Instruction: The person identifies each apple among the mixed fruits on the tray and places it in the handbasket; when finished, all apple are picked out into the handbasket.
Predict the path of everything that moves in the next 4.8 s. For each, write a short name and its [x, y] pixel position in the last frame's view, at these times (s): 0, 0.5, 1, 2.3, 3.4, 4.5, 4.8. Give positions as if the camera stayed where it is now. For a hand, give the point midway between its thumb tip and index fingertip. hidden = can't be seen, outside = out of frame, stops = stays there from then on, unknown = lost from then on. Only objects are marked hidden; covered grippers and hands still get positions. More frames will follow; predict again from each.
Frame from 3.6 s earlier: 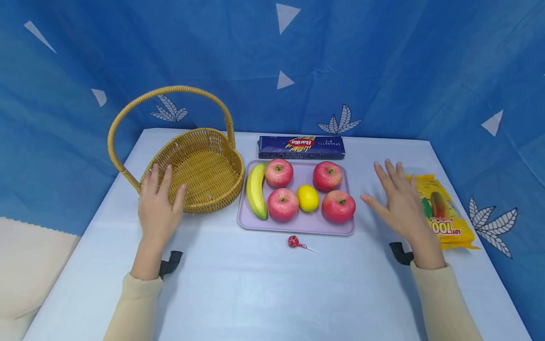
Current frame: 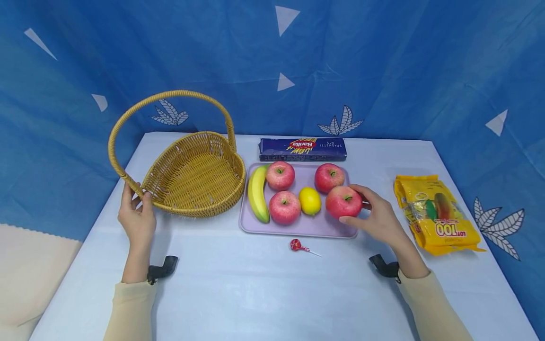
red apple: [343, 203] [317, 186] [265, 166] [191, 173] [187, 175] [181, 174] [179, 174]
right hand: [345, 202] [319, 183] [265, 163] [186, 172] [183, 174] stops

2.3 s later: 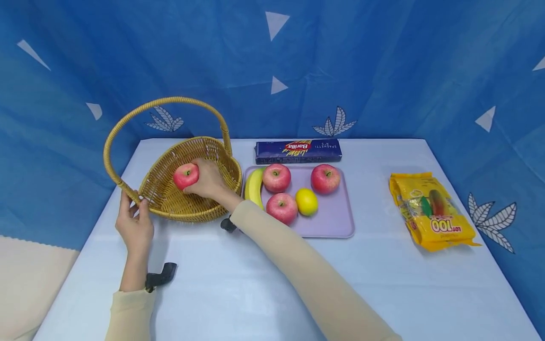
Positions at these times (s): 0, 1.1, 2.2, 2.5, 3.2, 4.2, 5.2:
red apple: [187, 177] [183, 180] [178, 179] stops
right hand: [183, 177] [180, 179] [179, 180] [178, 181] [189, 174] [341, 158] [336, 170]

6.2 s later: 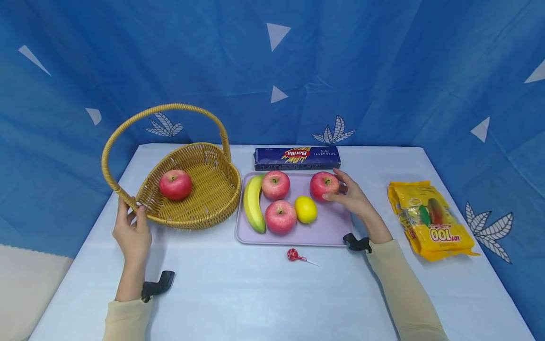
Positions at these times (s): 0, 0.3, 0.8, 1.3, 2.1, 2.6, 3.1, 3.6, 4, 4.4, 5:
red apple: [324, 187] [324, 187] [324, 186] [324, 186] [329, 182] [331, 175] [312, 170] [261, 167] [224, 173] [200, 180] [189, 191]
right hand: [329, 181] [328, 182] [328, 183] [328, 184] [334, 178] [336, 171] [317, 165] [264, 162] [225, 169] [197, 177] [186, 189]

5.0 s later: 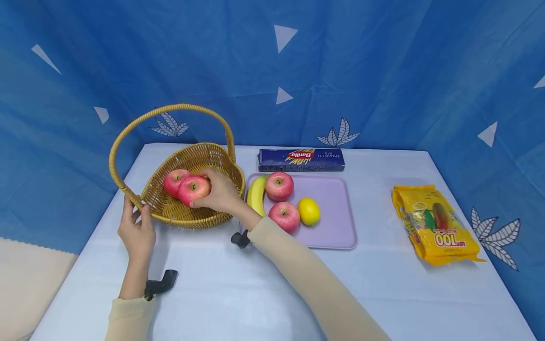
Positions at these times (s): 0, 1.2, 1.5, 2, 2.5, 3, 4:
red apple: [194, 190] [190, 204] stops
right hand: [191, 188] [187, 202] [186, 203] [186, 203] [184, 198] [201, 187] [300, 189]

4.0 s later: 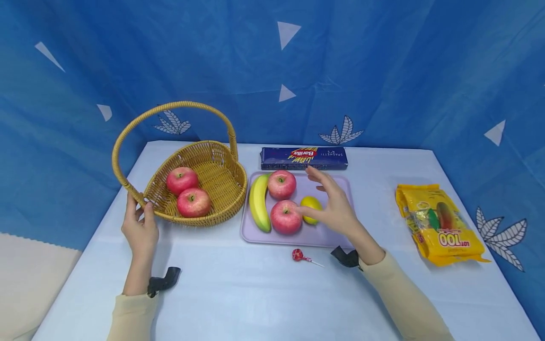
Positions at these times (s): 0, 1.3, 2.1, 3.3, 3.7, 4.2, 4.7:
red apple: [286, 217] [286, 217] [286, 217] [287, 216] [289, 208] [265, 176] [225, 164]
right hand: [302, 188] [293, 202] [286, 211] [286, 217] [289, 208] [264, 175] [223, 163]

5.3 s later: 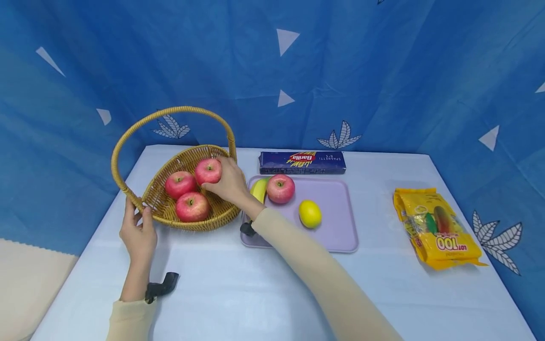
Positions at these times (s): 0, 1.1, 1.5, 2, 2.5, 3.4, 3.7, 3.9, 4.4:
right hand: [206, 170] [206, 174] [208, 172] [207, 170] [208, 167] [265, 162] [284, 159] [288, 160] [289, 166]

